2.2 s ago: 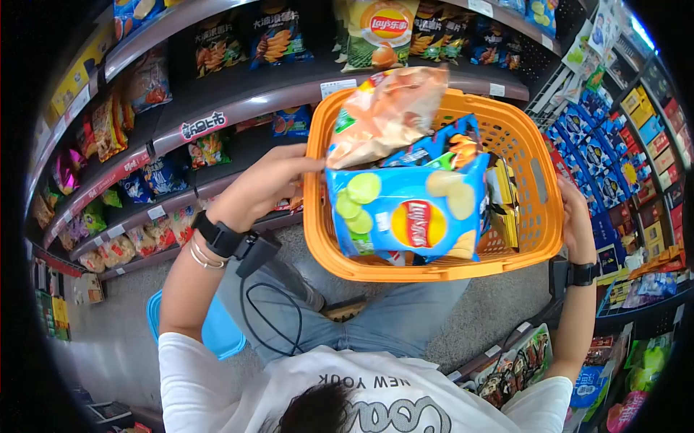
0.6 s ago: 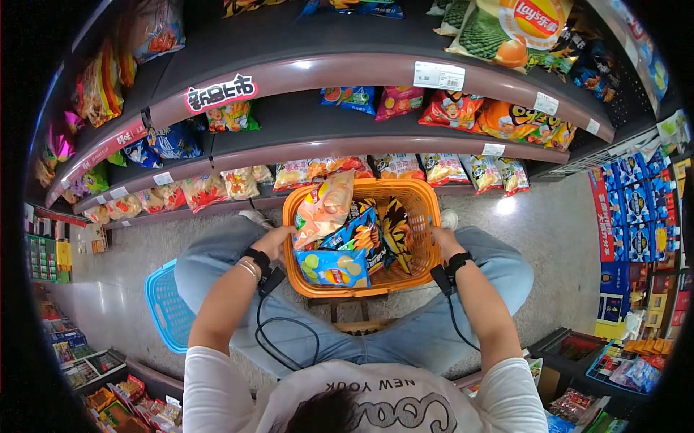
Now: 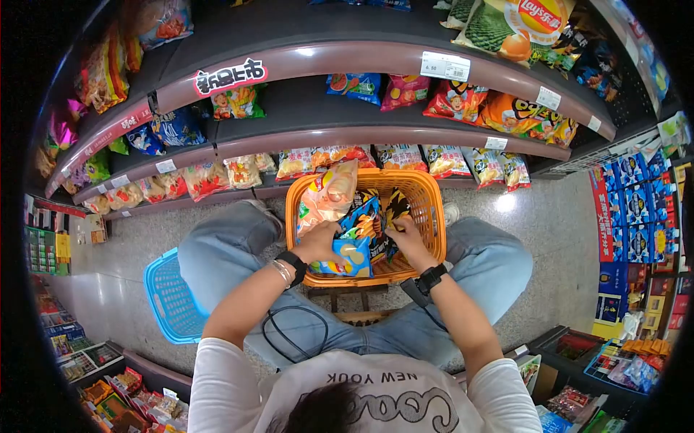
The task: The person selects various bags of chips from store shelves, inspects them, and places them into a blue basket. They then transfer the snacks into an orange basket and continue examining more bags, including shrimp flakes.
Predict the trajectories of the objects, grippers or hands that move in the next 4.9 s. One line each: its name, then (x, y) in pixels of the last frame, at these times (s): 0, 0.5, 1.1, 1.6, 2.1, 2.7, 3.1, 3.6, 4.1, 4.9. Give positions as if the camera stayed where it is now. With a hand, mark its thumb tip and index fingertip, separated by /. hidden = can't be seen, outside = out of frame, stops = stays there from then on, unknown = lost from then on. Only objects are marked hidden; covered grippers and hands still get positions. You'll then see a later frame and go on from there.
light blue lime Lay's chip bag: (345, 258) (339, 268) (355, 170) (361, 180) (357, 178) (380, 144) (384, 112) (360, 98) stops
peach Lay's chip bag: (327, 195) (327, 195) (327, 195) (327, 195) (327, 195) (327, 195) (327, 195) (327, 195) (327, 195) (325, 181)
left hand: (343, 263)/(339, 231) (335, 264)/(333, 253) (330, 169)/(336, 169) (363, 197)/(359, 179) (362, 196)/(355, 177) (370, 171)/(358, 148) (364, 113)/(358, 108) (345, 98)/(336, 92) (348, 118)/(327, 104) (334, 201)/(331, 190)
right hand: (385, 229)/(395, 221) (391, 218)/(394, 211) (371, 196)/(371, 169) (366, 200)/(369, 183) (366, 197)/(367, 178) (387, 153)/(388, 143) (386, 135)/(396, 117) (375, 108)/(388, 87) (385, 131)/(391, 122) (363, 210)/(362, 210)

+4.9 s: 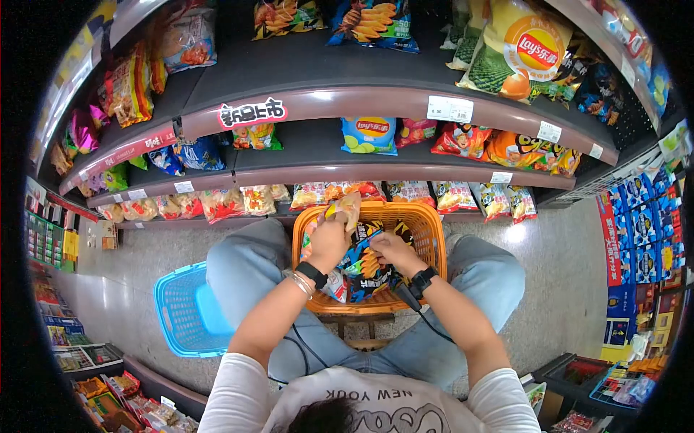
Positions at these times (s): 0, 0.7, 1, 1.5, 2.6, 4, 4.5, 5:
peach Lay's chip bag: (337, 216) (375, 252) (367, 259) (363, 248) (362, 254) (366, 233) (370, 225) (375, 229)
left hand: (345, 233)/(342, 223) (353, 277)/(360, 272) (343, 257)/(346, 245) (360, 252)/(343, 229) (342, 225)/(331, 210) (363, 234)/(356, 214) (363, 232)/(363, 220) (367, 238)/(366, 221)
right hand: (372, 243)/(371, 243) (397, 233)/(382, 236) (386, 269)/(384, 249) (379, 272)/(384, 247) (382, 256)/(383, 230) (372, 256)/(376, 225) (379, 243)/(381, 222) (382, 241)/(384, 225)

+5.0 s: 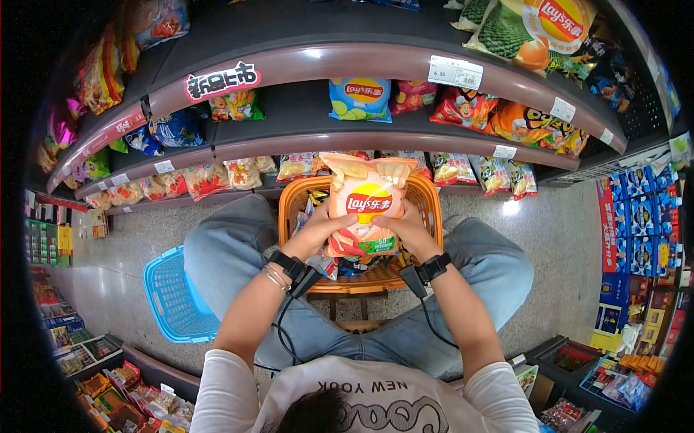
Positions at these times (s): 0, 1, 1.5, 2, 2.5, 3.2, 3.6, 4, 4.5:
peach Lay's chip bag: (365, 206) (361, 221) (365, 200) (336, 186) (361, 202) (375, 188) (319, 187) (280, 156) (285, 119)
left hand: (356, 217)/(355, 196) (352, 211)/(351, 195) (343, 195)/(330, 179) (348, 204)/(337, 185) (345, 203)/(349, 195) (347, 203)/(338, 193) (332, 209)/(313, 180) (274, 173)/(271, 158) (266, 114)/(254, 114)
right hand: (374, 220)/(376, 201) (370, 222)/(376, 194) (371, 219)/(377, 194) (357, 236)/(359, 212) (377, 224)/(378, 199) (368, 215)/(387, 190) (337, 248)/(345, 205) (321, 194)/(344, 154) (300, 134)/(317, 109)

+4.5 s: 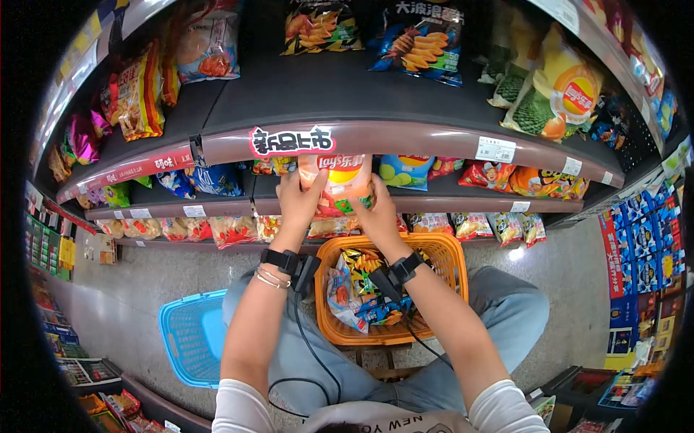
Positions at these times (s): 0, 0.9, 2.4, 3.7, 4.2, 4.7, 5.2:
peach Lay's chip bag: (336, 182) (335, 172) (341, 166) stops
black and yellow wavy chip bag: (364, 266) (364, 266) (377, 268) (401, 284) (422, 270) (428, 253) (426, 250)
left hand: (321, 176)/(307, 174) (326, 159)/(317, 161) (368, 277)/(350, 269) (392, 323)/(390, 311) (423, 286)/(421, 263) (436, 262)/(427, 234) (434, 265)/(420, 232)
right hand: (352, 198)/(368, 175) (351, 170)/(357, 156) (402, 278)/(404, 277) (410, 304)/(405, 279) (441, 302)/(454, 252) (453, 258)/(454, 232) (449, 251)/(447, 235)

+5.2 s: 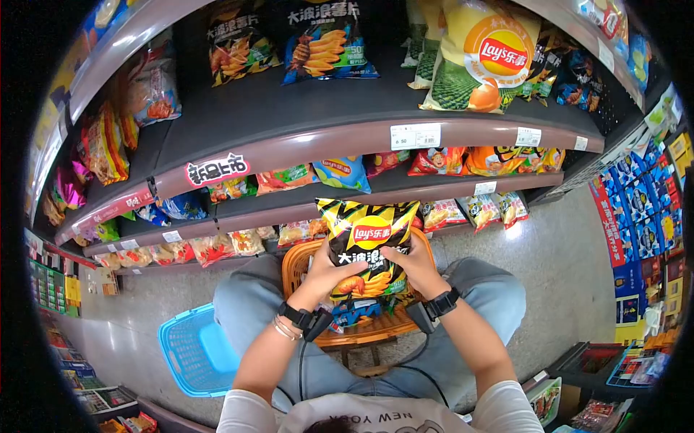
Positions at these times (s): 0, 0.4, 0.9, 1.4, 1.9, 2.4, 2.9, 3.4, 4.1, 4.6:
black and yellow wavy chip bag: (368, 249) (315, 235) (177, 120) (217, 76) (232, 77) stops
black and blue wavy chip bag: (357, 313) (357, 313) (357, 313) (357, 313) (357, 313) (357, 313) (357, 313) (358, 312) (354, 316) (365, 289)
left hand: (367, 264)/(355, 232) (311, 263)/(299, 225) (165, 152)/(154, 120) (197, 72)/(177, 59) (210, 87)/(190, 77) (206, 129)/(200, 115) (343, 275)/(338, 265) (364, 302)/(357, 291) (352, 294)/(346, 286) (307, 255)/(315, 262)
right hand: (382, 249)/(383, 232) (352, 283)/(361, 225) (203, 136)/(224, 97) (235, 68)/(254, 39) (253, 66)/(267, 38) (243, 96)/(253, 75) (350, 281)/(351, 274) (366, 316)/(367, 298) (370, 313)/(373, 308) (390, 278)/(393, 277)

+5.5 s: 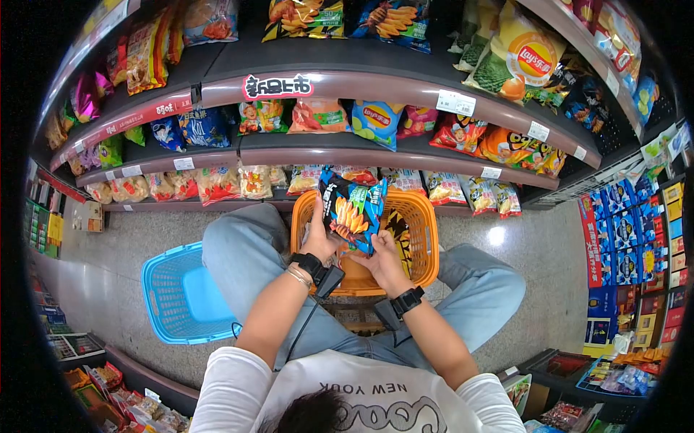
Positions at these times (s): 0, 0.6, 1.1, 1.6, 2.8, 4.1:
black and blue wavy chip bag: (352, 210) (347, 211) (373, 225) (381, 229) (412, 169) (406, 11)
left hand: (321, 198)/(344, 200) (337, 205)/(343, 202) (374, 229)/(362, 206) (377, 233)/(367, 208) (393, 198)/(374, 158) (384, 22)/outside
right hand: (374, 236)/(374, 239) (373, 248)/(373, 249) (404, 223)/(410, 211) (393, 227)/(397, 216) (417, 193)/(435, 165) (413, 17)/(441, 15)

